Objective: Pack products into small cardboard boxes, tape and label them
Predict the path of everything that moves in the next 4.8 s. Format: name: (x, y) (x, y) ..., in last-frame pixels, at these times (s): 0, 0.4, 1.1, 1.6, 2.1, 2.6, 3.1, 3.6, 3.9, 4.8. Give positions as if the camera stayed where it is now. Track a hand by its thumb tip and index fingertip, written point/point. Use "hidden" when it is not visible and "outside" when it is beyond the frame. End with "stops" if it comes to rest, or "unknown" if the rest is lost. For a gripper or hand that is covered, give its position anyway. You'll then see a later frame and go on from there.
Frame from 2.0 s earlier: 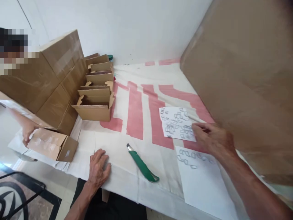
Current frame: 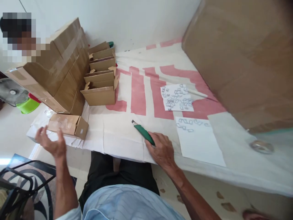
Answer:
small taped cardboard box: (68, 126) (95, 131) (97, 129) (97, 129) stops
small white sticker label: (82, 131) (89, 131) (102, 131) (106, 134) (111, 138) (112, 140) stops
left hand: (64, 130)/(54, 126) (79, 132)/(72, 123) (82, 139)/(86, 132) (83, 138)/(85, 131) (83, 138)/(85, 131) (83, 142)/(85, 130) (84, 142)/(85, 130) (85, 142)/(85, 126) stops
right hand: (148, 140)/(147, 133) (140, 141)/(138, 133) (147, 140)/(143, 134) (121, 139)/(115, 133) (115, 141)/(108, 137) (115, 139)/(110, 139) (116, 139)/(113, 141) (116, 139)/(111, 140) (116, 140)/(112, 143) (114, 139)/(115, 143)

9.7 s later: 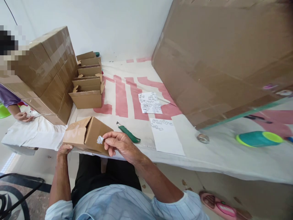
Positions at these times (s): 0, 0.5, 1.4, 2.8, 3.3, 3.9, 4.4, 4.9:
small taped cardboard box: (87, 135) (88, 135) (80, 124) stops
small white sticker label: (100, 140) (100, 140) (120, 138) (121, 142) (120, 142) (119, 142) (121, 143) (126, 142)
left hand: (72, 146)/(75, 132) (73, 146)/(74, 133) (71, 133)/(61, 119) (115, 145)/(120, 146) (116, 144)/(120, 146) (116, 143)/(119, 145) (116, 141)/(116, 142) (112, 136)/(110, 137)
right hand: (104, 140)/(103, 140) (99, 140)/(104, 144) (124, 137)/(125, 143) (121, 142)/(122, 148) (120, 142)/(123, 149) (119, 142)/(121, 149) (119, 143)/(122, 149) (125, 141)/(127, 148)

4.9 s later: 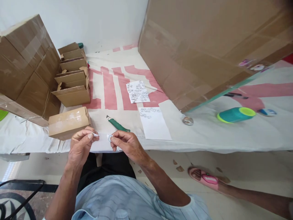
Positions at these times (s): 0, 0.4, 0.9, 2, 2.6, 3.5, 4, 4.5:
small white sticker label: (110, 138) (113, 131) (119, 141) (157, 108) (151, 109) (151, 107) (148, 115) (129, 129)
left hand: (93, 135)/(92, 136) (106, 137)/(104, 135) (114, 142)/(105, 136) (146, 142)/(148, 136) (147, 143)/(148, 136) (147, 143)/(147, 137) (139, 130)/(142, 128) (130, 127)/(127, 130)
right hand: (108, 138)/(112, 144) (115, 133)/(114, 137) (121, 140)/(121, 129) (157, 112)/(153, 106) (152, 112)/(147, 109) (152, 110)/(148, 105) (149, 116)/(147, 121) (128, 129)/(130, 134)

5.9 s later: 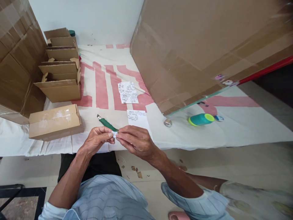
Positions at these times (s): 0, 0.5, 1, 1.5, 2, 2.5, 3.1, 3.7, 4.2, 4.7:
small taped cardboard box: (55, 122) (55, 122) (55, 122) (55, 122) (55, 122) (55, 122) (55, 122) (55, 122) (55, 122) (71, 124)
small white sticker label: (115, 134) (116, 134) (116, 133) (119, 130) (140, 127) (143, 110) (141, 117) (138, 119) stops
left hand: (114, 135)/(113, 136) (115, 135)/(113, 137) (116, 133)/(114, 134) (122, 132)/(117, 134) (134, 132)/(136, 133) (135, 137)/(135, 139) (136, 144)/(133, 145) (101, 136)/(104, 134) (68, 139)/(69, 136) (55, 143)/(48, 134)
right hand: (119, 137)/(114, 139) (119, 137)/(116, 140) (116, 134)/(117, 139) (118, 135)/(120, 135) (142, 123)/(139, 127) (145, 113)/(143, 116) (141, 119)/(140, 121) (141, 121)/(134, 117) (123, 130)/(121, 124) (84, 134)/(88, 108)

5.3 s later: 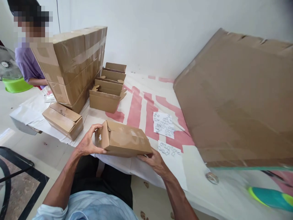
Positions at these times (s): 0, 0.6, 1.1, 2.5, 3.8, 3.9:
small taped cardboard box: (123, 139) (125, 139) (125, 141) (121, 142) (116, 139) (115, 139)
green utility knife: hidden (142, 156) (143, 156) (129, 134) (142, 149) (145, 150)
left hand: (107, 153)/(102, 128) (113, 157)/(105, 132) (114, 158)/(104, 141) (97, 156)/(103, 135) (96, 141)/(98, 125) (93, 130)/(97, 124)
right hand: (137, 153)/(136, 143) (139, 155)/(138, 152) (138, 155)/(138, 153) (134, 133)/(132, 136) (147, 150)/(143, 145) (150, 147)/(145, 141)

